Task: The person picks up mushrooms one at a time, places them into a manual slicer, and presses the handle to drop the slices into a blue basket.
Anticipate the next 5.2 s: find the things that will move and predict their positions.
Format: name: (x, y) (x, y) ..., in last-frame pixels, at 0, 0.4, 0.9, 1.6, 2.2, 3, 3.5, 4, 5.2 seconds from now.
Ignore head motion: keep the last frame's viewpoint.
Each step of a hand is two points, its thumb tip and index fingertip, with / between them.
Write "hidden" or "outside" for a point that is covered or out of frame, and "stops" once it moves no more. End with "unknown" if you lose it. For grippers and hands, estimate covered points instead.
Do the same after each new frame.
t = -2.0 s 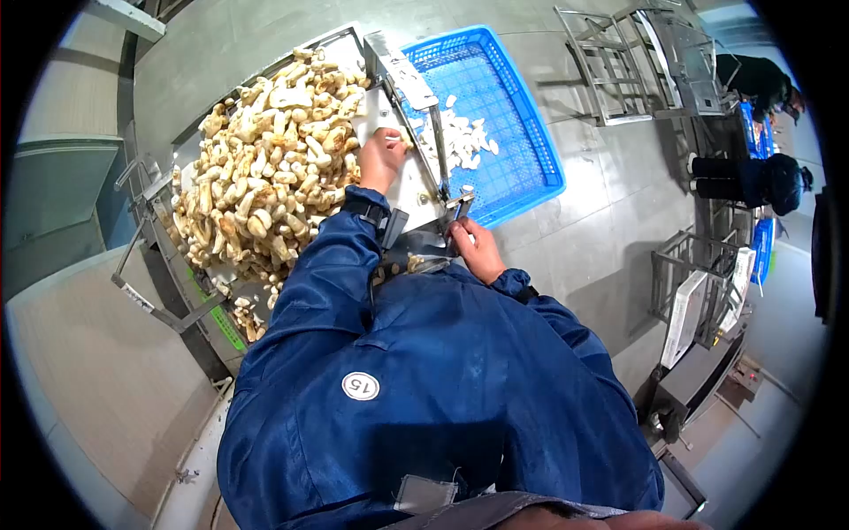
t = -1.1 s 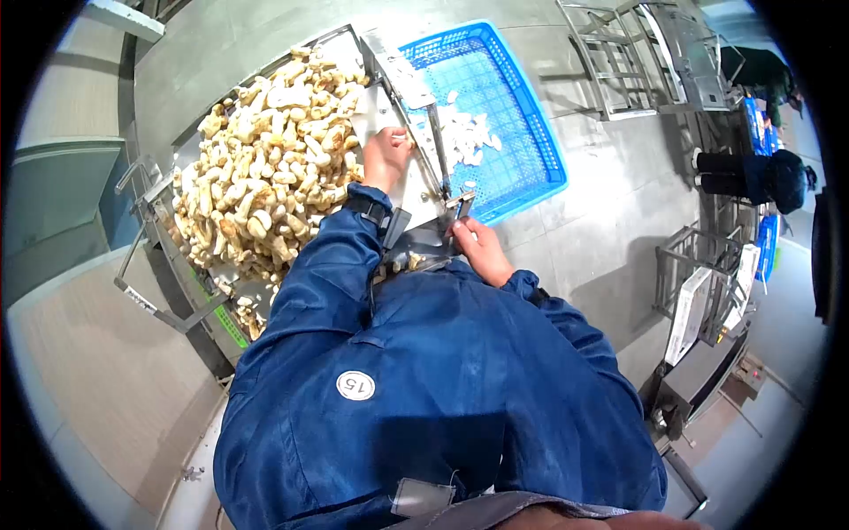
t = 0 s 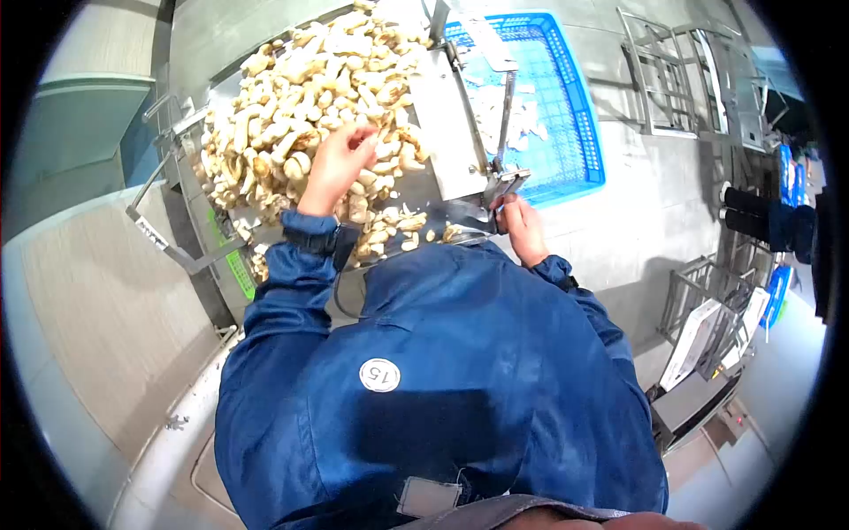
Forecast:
metal slicer lever handle: (501, 193) (499, 195) (503, 191) (504, 191) (509, 189) (510, 184) (512, 181) (517, 179) (508, 192)
small white mushroom: hidden hidden (408, 212) (436, 148) (460, 102) (463, 111) (465, 111) (466, 111) (466, 118)
left hand: (373, 141)/(374, 134) (369, 220)/(372, 208) (408, 222)/(408, 211) (435, 159)/(439, 126) (462, 109)/(463, 93) (466, 111)/(459, 106) (462, 108)/(456, 106) (462, 111)/(458, 110) (465, 105)/(467, 107)
right hand: (509, 202)/(495, 211) (507, 199)/(493, 209) (508, 198)/(494, 209) (505, 200)/(493, 212) (506, 201)/(494, 211) (516, 188)/(503, 197) (521, 185)/(510, 195) (530, 179)/(515, 196) (505, 203)/(495, 213)

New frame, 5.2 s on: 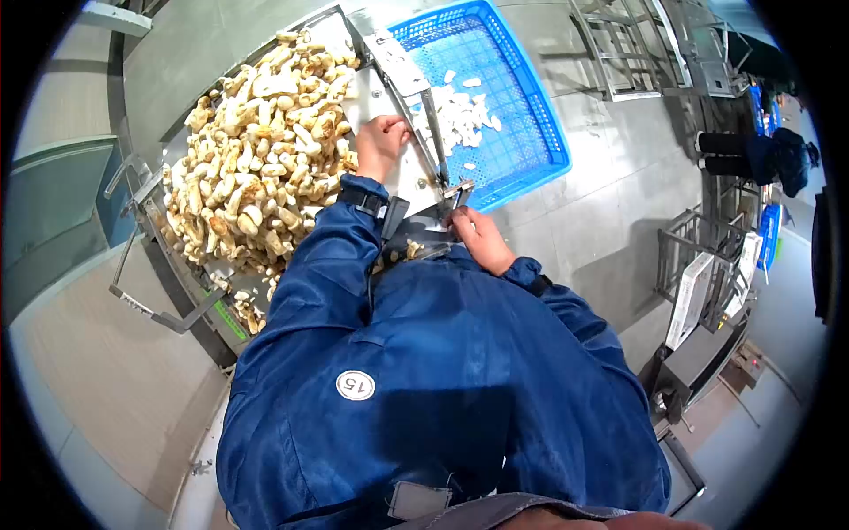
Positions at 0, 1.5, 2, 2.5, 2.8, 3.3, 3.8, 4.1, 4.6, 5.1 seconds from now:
tan-capped mushroom: hidden hidden (391, 187) (402, 126) (395, 124) (398, 122) (400, 122) (402, 128) (405, 131) hidden
left hand: (402, 120)/(405, 121) (373, 251)/(374, 241) (380, 185)/(395, 171) (396, 122)/(399, 124) (394, 127)/(391, 125) (401, 126)/(392, 125) (401, 122)/(395, 120) (395, 119)/(396, 122) (407, 129)/(406, 129) (404, 127)/(403, 127)

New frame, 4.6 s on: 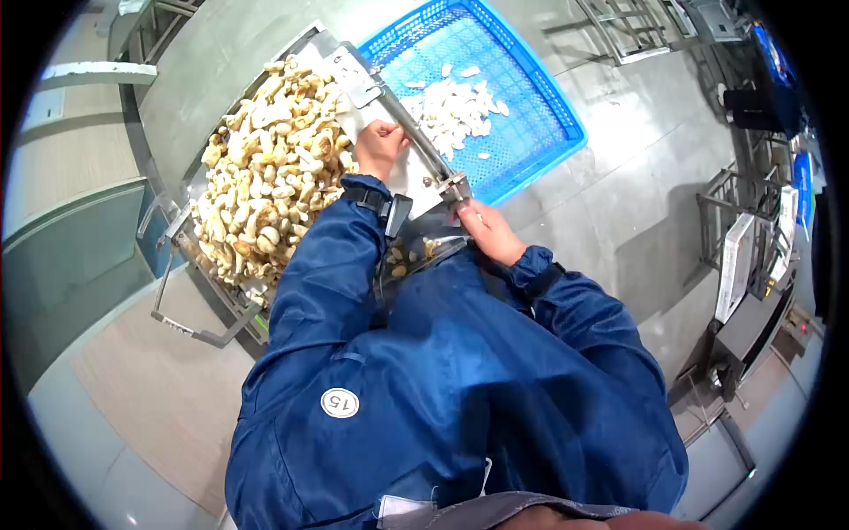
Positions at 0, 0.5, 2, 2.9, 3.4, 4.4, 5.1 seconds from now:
long cream mushroom: hidden hidden (345, 229) (397, 140) (391, 126) stops
left hand: (402, 132)/(402, 132) (400, 130)/(400, 130) (343, 243)/(339, 222) (379, 121)/(376, 123) (394, 132)/(381, 124) (395, 132)/(382, 124) (390, 126)/(387, 124)
right hand: (460, 210)/(455, 221) (458, 203)/(450, 213) (459, 209)/(452, 222) (461, 208)/(452, 219) (448, 202)/(445, 209) (462, 208)/(461, 222) (452, 185)/(449, 196)

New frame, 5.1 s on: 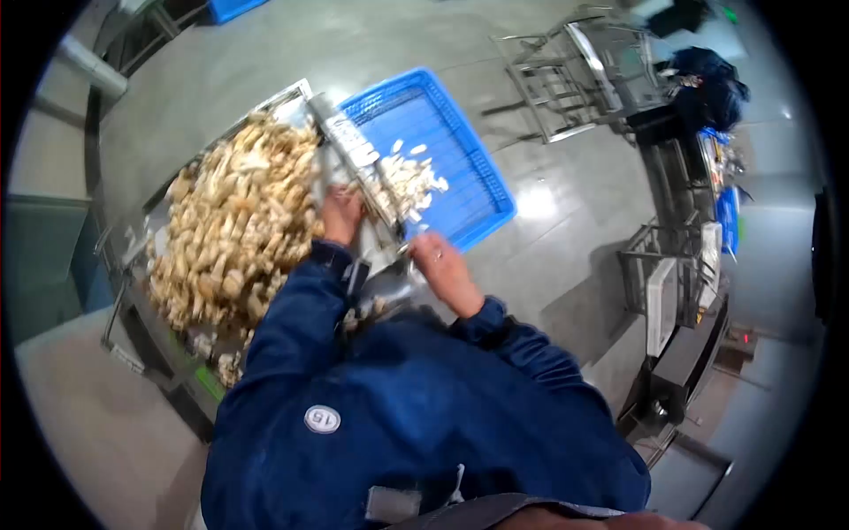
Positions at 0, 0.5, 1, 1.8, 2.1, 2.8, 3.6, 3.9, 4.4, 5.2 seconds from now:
left hand: (355, 192)/(352, 190) (360, 195)/(350, 190) (356, 192)/(349, 188) (357, 194)/(352, 194) (357, 191)/(353, 190) (357, 189)/(356, 191) (359, 192)/(360, 188) (351, 196)/(347, 188) (351, 183)/(342, 174) (317, 284)/(302, 279)
right hand: (420, 242)/(414, 253) (417, 267)/(413, 282) (417, 250)/(411, 269) (418, 261)/(413, 277) (415, 265)/(411, 279) (417, 266)/(412, 279) (416, 268)/(411, 277) (415, 269)/(411, 278) (415, 270)/(411, 280) (409, 283)/(409, 281)

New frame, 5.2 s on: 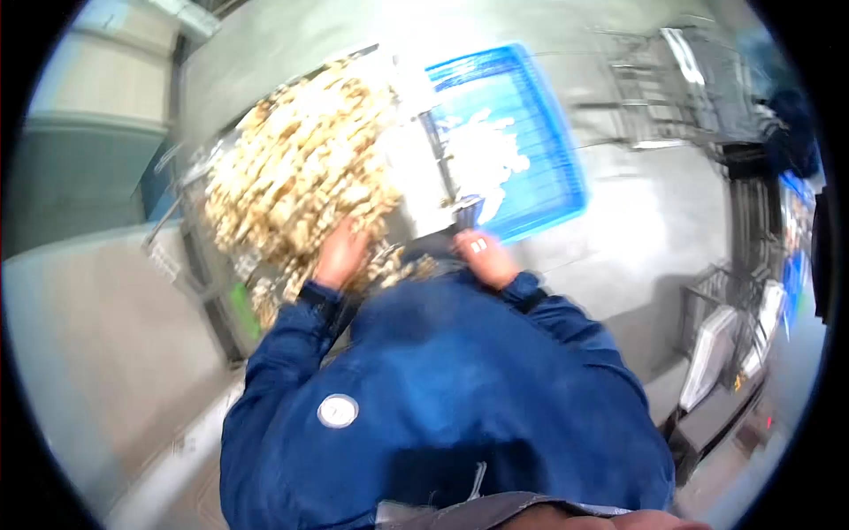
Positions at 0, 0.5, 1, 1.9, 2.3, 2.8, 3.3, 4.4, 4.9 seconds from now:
small cream mushroom: hidden (367, 233) (398, 181) (425, 150) (425, 154) (428, 153) (428, 152) hidden hidden
left hand: (365, 230)/(353, 222) (371, 242)/(368, 229) (402, 182)/(398, 166) (428, 152)/(422, 150) (427, 152)/(425, 151) (427, 152)/(427, 150) (429, 151)/(428, 151) (428, 145)/(432, 163) (349, 179)/(352, 174)
right hand: (456, 248)/(458, 247) (463, 233)/(460, 238) (463, 234)/(463, 238) (470, 206)/(457, 219) (466, 222)/(456, 238) (468, 208)/(458, 224) (467, 233)/(458, 245) stops

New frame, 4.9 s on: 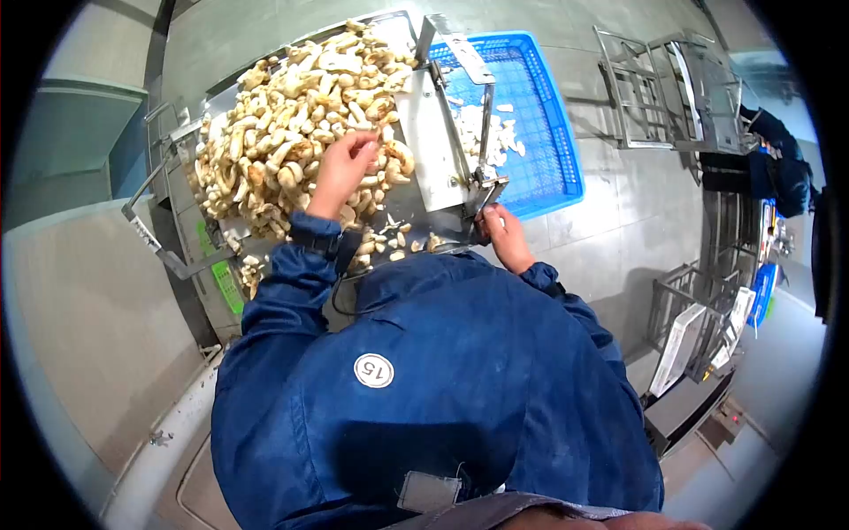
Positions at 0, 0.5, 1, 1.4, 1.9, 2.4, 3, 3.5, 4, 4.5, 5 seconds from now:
small beige mushroom: hidden hidden (393, 179) (436, 129) (440, 122) (445, 123) (447, 129) (445, 132) (449, 133) hidden hidden
left hand: (373, 144)/(374, 139) (368, 189)/(371, 185) (401, 180)/(396, 175) (440, 122)/(434, 119) (445, 128)/(437, 120) (447, 128)/(440, 123) (447, 128)/(445, 128) (446, 130)/(444, 130) (447, 129)/(448, 130) (445, 111)/(446, 111) (366, 223)/(365, 217)
right hand: (487, 209)/(477, 220) (486, 208)/(481, 217) (490, 208)/(480, 215) (490, 207)/(483, 217) (488, 207)/(483, 216) (490, 206)/(480, 218) (509, 189)/(495, 204) (501, 196)/(488, 211) (505, 192)/(491, 204) (489, 211)/(476, 221) (488, 210)/(477, 222)

